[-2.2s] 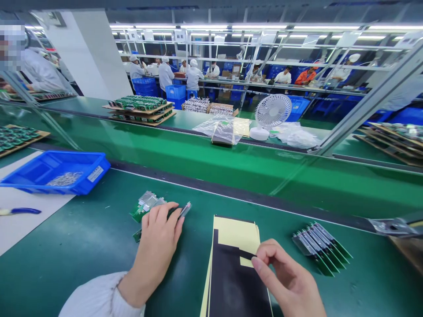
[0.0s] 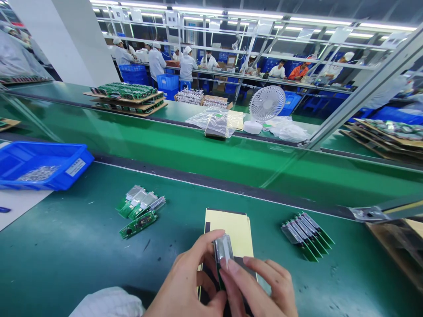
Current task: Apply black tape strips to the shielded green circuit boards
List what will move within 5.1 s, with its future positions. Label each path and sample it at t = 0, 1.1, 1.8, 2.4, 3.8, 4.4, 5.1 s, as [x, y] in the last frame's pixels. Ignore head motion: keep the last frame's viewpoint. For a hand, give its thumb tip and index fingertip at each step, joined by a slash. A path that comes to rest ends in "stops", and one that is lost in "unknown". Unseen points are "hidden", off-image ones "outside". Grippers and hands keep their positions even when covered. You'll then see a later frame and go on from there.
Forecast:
shielded green circuit board: [223, 255] [222, 258] [221, 260] [220, 258] [221, 264] [226, 260] [224, 260]
left hand: [219, 294]/[225, 237] [226, 288]/[224, 233] [228, 267]/[225, 235] [224, 261]/[224, 238] [218, 266]/[224, 237] [227, 273]/[225, 234] [225, 263]/[223, 232]

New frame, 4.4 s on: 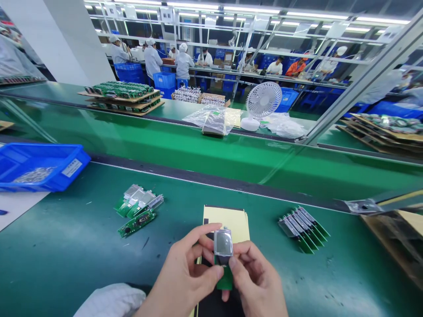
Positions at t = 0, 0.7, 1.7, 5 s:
left hand: [224, 267]/[223, 230] [223, 257]/[221, 227] [226, 256]/[226, 236] [212, 255]/[218, 241]
right hand: [228, 253]/[227, 256] [228, 258]/[227, 257] [224, 260]/[225, 263] [295, 248]/[294, 227]

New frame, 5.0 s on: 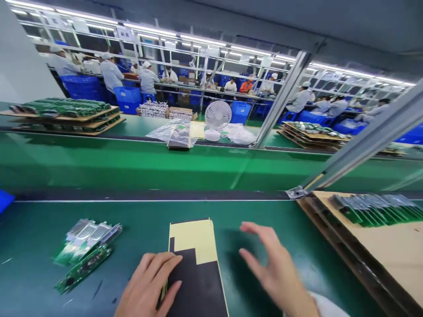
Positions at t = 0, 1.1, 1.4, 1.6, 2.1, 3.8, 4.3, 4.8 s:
shielded green circuit board: [106, 239] [106, 239] [106, 239] [106, 239] [106, 239] [176, 264] [180, 269] [179, 272]
black tape strip: hidden [189, 256] [189, 257] [186, 252] [179, 272] hidden hidden [178, 278]
left hand: [177, 277]/[184, 260] [180, 288]/[186, 266] [179, 291]/[186, 267] [179, 288]/[186, 260] [172, 275]/[176, 279] [179, 275]/[178, 238] [170, 301]/[180, 239] [174, 294]/[180, 241]
right hand: [248, 243]/[245, 225] [202, 253]/[192, 234] [200, 245]/[195, 234] [201, 240]/[202, 233] [185, 265]/[187, 275] unknown

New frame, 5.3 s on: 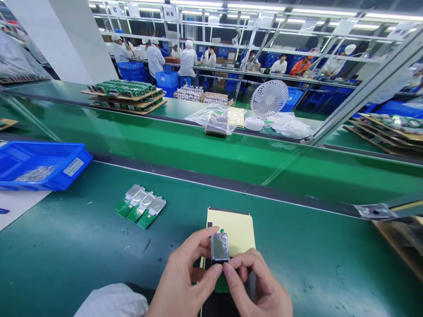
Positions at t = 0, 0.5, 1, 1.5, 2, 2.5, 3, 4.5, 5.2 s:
shielded green circuit board: [220, 255] [216, 255] [219, 261] [220, 265] [222, 269] [222, 260] [224, 262] [296, 219] [296, 219]
black tape strip: [221, 262] [223, 262] [219, 268] [219, 271] [221, 275] [222, 266] [224, 266] hidden hidden
left hand: [221, 264]/[222, 231] [221, 254]/[216, 233] [223, 263]/[222, 240] [217, 265]/[220, 236] [223, 273]/[222, 243] [222, 268]/[222, 236] [227, 261]/[223, 237] [209, 256]/[217, 230] [214, 256]/[217, 228]
right hand: [229, 264]/[227, 272] [228, 260]/[236, 252] [221, 264]/[224, 267] [225, 265]/[219, 265] [226, 263]/[228, 272] [224, 265]/[227, 265] [223, 267]/[227, 263] [234, 245]/[225, 232] [235, 238]/[226, 229]

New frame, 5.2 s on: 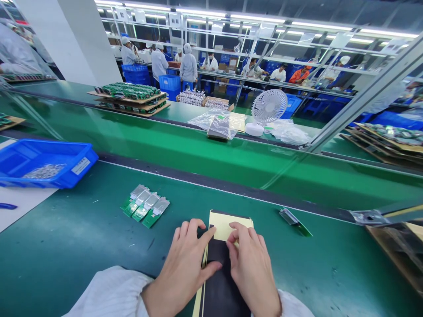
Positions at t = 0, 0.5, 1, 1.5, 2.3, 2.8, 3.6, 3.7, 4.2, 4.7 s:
shielded green circuit board: [157, 211] [157, 211] [157, 211] [193, 225] [223, 251] [223, 253] [223, 252] [223, 253] [224, 258] [224, 262]
black tape strip: [221, 243] [229, 246] [231, 242] [239, 239] [222, 258] [222, 258] [223, 258] [223, 260] [224, 264] [224, 268]
left hand: [216, 255]/[219, 229] [219, 254]/[220, 240] [193, 231]/[195, 216] [193, 228]/[195, 213] [222, 277]/[226, 227] [229, 262]/[226, 230] [226, 254]/[226, 233] [227, 253]/[227, 233] [224, 259]/[225, 232] [225, 265]/[227, 237]
right hand: [235, 238]/[227, 230] [237, 237]/[243, 236] [235, 242]/[238, 252] [245, 241]/[248, 251] [229, 258]/[232, 272] [228, 256]/[230, 269] [223, 255]/[221, 256] [223, 256]/[224, 260] [226, 259]/[224, 252] [228, 261]/[229, 265]

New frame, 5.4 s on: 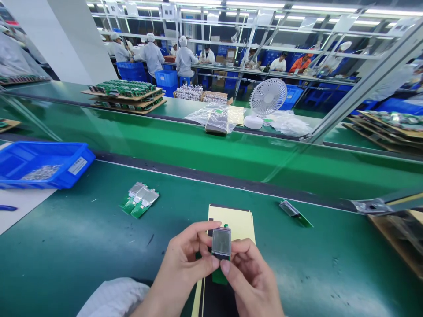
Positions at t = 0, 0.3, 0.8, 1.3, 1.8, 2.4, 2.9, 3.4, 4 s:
shielded green circuit board: [221, 251] [223, 250] [224, 254] [226, 252] [285, 215] stops
left hand: [223, 256]/[222, 226] [224, 257]/[223, 225] [226, 249]/[223, 226] [227, 252]/[225, 230] [211, 240]/[213, 229] [203, 234]/[204, 204] [202, 242]/[207, 200] [204, 242]/[207, 202] [210, 243]/[210, 209]
right hand: [224, 257]/[228, 253] [224, 256]/[230, 254] [231, 249]/[227, 251] [234, 244]/[231, 243] [287, 213]/[287, 214] [269, 217]/[271, 210] [222, 226]/[210, 210] [219, 226]/[209, 209] [223, 212]/[229, 208]

